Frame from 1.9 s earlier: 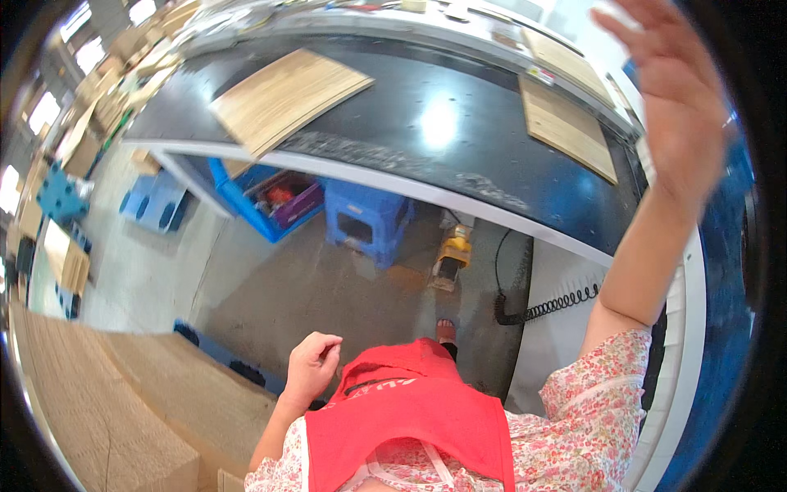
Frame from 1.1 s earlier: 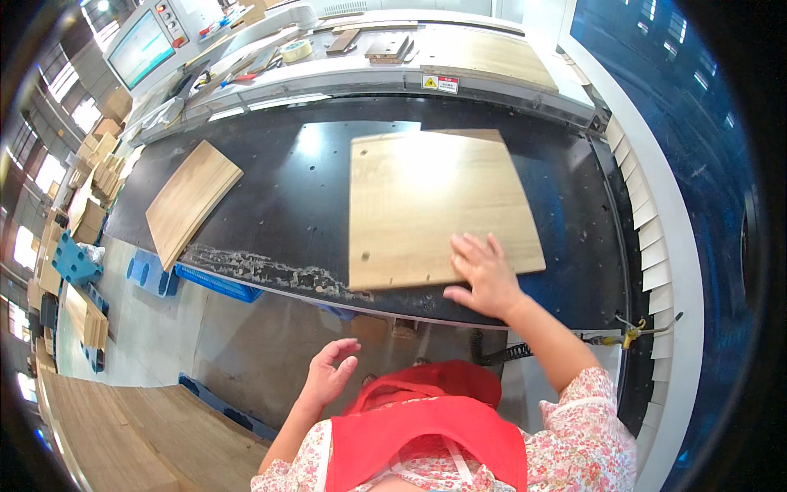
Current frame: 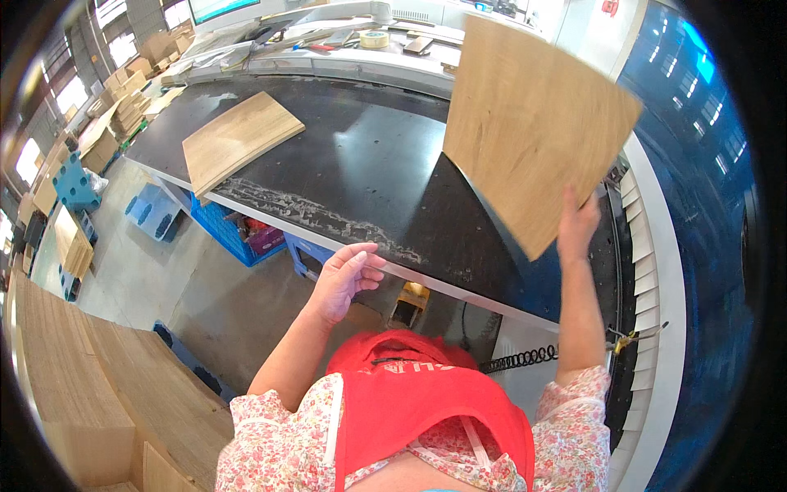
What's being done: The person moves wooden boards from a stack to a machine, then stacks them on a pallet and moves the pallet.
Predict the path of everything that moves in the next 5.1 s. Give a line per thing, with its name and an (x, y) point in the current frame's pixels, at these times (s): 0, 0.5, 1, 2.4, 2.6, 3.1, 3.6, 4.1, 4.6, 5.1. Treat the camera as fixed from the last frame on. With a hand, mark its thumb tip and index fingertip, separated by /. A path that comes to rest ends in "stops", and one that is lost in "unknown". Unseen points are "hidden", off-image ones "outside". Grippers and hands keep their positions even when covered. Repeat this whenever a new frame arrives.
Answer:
drilled wooden board: (535, 129) (482, 128) (403, 200) (193, 397) (191, 455) (172, 484) stops
grooved wooden board: (240, 139) (240, 139) (240, 139) (240, 139) (240, 139) (236, 139) (281, 160) (435, 232) (556, 222) (590, 200)
left hand: (366, 254)/(379, 246) (481, 237)/(440, 170) (385, 250)/(397, 240) (247, 449)/(238, 437) (236, 488)/(228, 479) (219, 488)/(226, 470) (196, 336)/(199, 331) (359, 240)/(368, 205) (504, 228)/(508, 202) (563, 227)/(565, 216)
right hand: (575, 182)/(577, 179) (508, 215)/(517, 208) (484, 250)/(453, 242) (284, 302)/(275, 301) (278, 287)/(274, 283) (227, 200)/(223, 175) (312, 178)/(333, 181) (462, 225)/(474, 210) (550, 261)/(563, 255) (594, 235)/(603, 231)

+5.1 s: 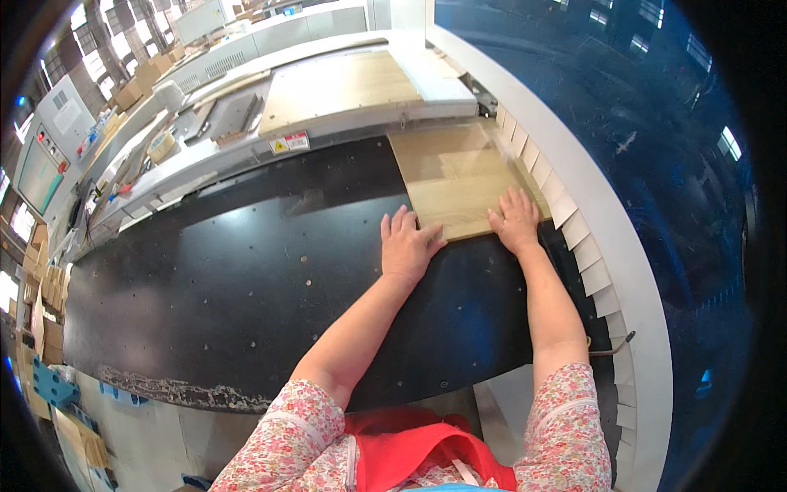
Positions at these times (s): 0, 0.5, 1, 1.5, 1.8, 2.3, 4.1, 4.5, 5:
grooved wooden board: (465, 176) (522, 224) (479, 212) (458, 181) (449, 178) hidden hidden hidden hidden
left hand: (438, 243)/(435, 228) (448, 239)/(430, 205) (444, 235)/(427, 203) (444, 239)/(425, 209) (337, 344)/(316, 327) outside unknown
right hand: (491, 214)/(502, 199) (473, 237)/(499, 222) (471, 231)/(493, 217) (476, 231)/(490, 219) (492, 215)/(495, 203) (198, 467)/(192, 467) unknown

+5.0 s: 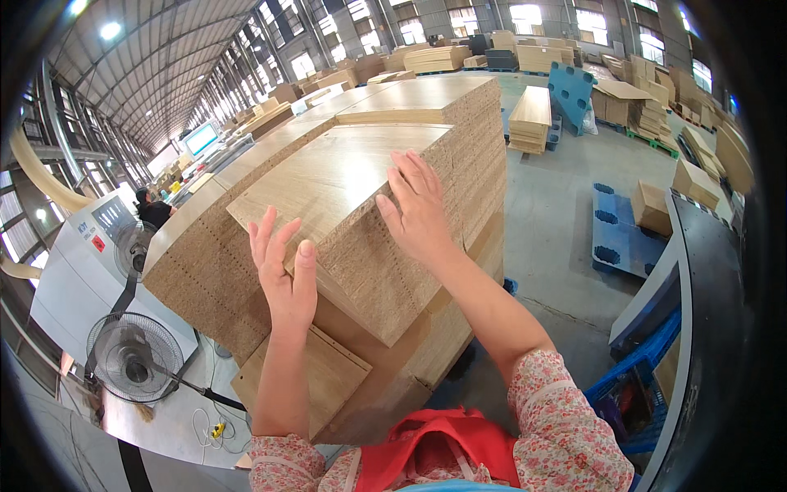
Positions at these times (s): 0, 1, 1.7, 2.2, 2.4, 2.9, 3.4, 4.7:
drilled wooden board: (338, 178) (320, 171) (330, 171) (328, 165) (328, 165) (328, 165) (328, 165) hidden
bunch of drilled wooden boards: (317, 381) (317, 381) (317, 381) (317, 381) (302, 379) (314, 403) (313, 402) (318, 192)
left hand: (308, 244)/(293, 219) (264, 301)/(243, 286) (303, 226)/(273, 205) (281, 356)/(253, 350) (289, 427)/(268, 429) (287, 465)/(303, 469) (293, 456)/(294, 456) (265, 273)/(246, 239)
right hand: (385, 196)/(395, 172) (374, 173)/(377, 152) (381, 165)/(380, 154) (374, 328)/(360, 313) (364, 393)/(357, 376) (390, 397)/(390, 381) (386, 394)/(390, 391) (423, 190)/(436, 163)

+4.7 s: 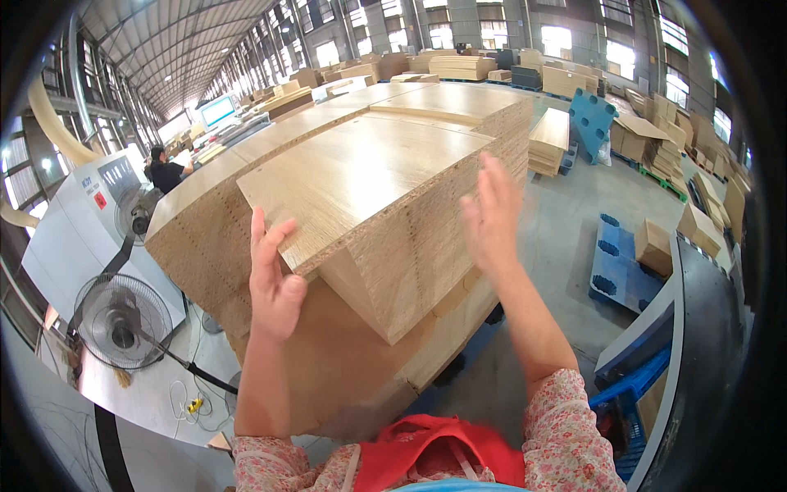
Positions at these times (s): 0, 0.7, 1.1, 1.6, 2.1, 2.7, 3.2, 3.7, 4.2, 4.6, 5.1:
bunch of drilled wooden boards: (357, 178) (364, 145) (355, 150) (354, 152) (383, 132) hidden hidden hidden hidden hidden hidden
left hand: (296, 253)/(278, 213) (340, 202)/(310, 171) (354, 206)/(296, 179) (353, 209)/(299, 180) (521, 300)/(526, 285) (564, 272)/(562, 268) (619, 221)/(619, 219) (624, 212)/(623, 211) (647, 209)/(646, 207) (650, 229)/(649, 227) (639, 237)/(635, 235)
right hand: (463, 194)/(479, 170) (438, 165)/(444, 145) (432, 169)/(441, 146) (436, 150)/(459, 121) (520, 263)/(528, 244) (595, 265)/(597, 266) (627, 253)/(628, 259) (651, 249)/(652, 258) (658, 256)/(657, 267) (657, 248)/(656, 256) (657, 267)/(653, 277)

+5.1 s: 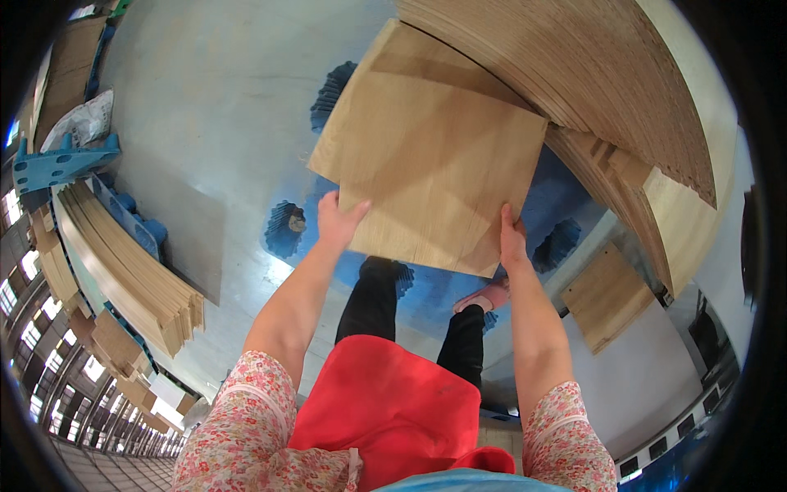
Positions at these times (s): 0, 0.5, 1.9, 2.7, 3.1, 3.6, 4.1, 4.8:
bunch of plain wooden boards: (437, 172) (448, 323) hidden (619, 486) stops
bunch of plain wooden boards: (412, 55) (412, 55) (412, 55) (412, 55) (412, 55) (412, 55) (433, 130) (432, 170)
left hand: (367, 204)/(345, 190) (334, 337)/(326, 316) unknown
right hand: (504, 205)/(505, 206) (517, 356)/(509, 351) (620, 480)/(632, 457) outside outside (509, 337)/(516, 318) (487, 182)/(489, 184) (491, 214)/(495, 217)

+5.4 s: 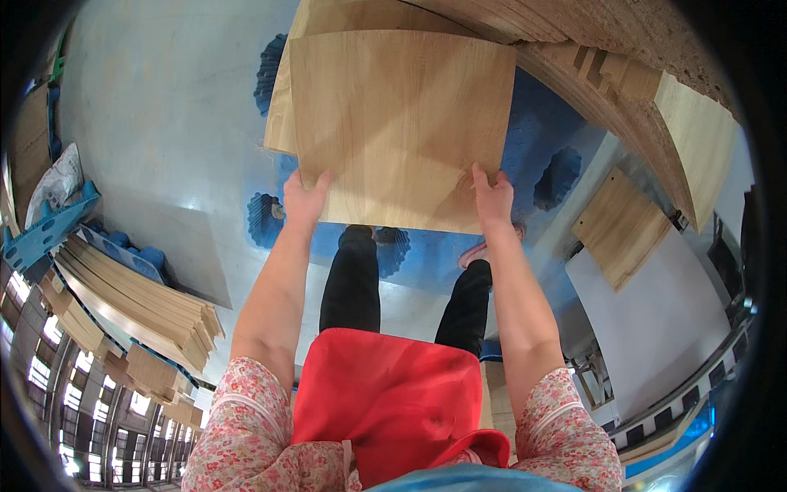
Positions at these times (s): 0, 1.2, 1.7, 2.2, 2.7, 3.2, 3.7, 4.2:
bunch of plain wooden boards: (400, 129) (482, 418) hidden (644, 482) (653, 444) stops
bunch of plain wooden boards: hidden hidden (433, 136) (433, 136) (433, 136) (410, 142) (403, 119) (329, 274)
left hand: (327, 177)/(306, 171) (255, 481)/(220, 437) unknown
right hand: (476, 168)/(481, 167) (554, 423)/(559, 396) unknown

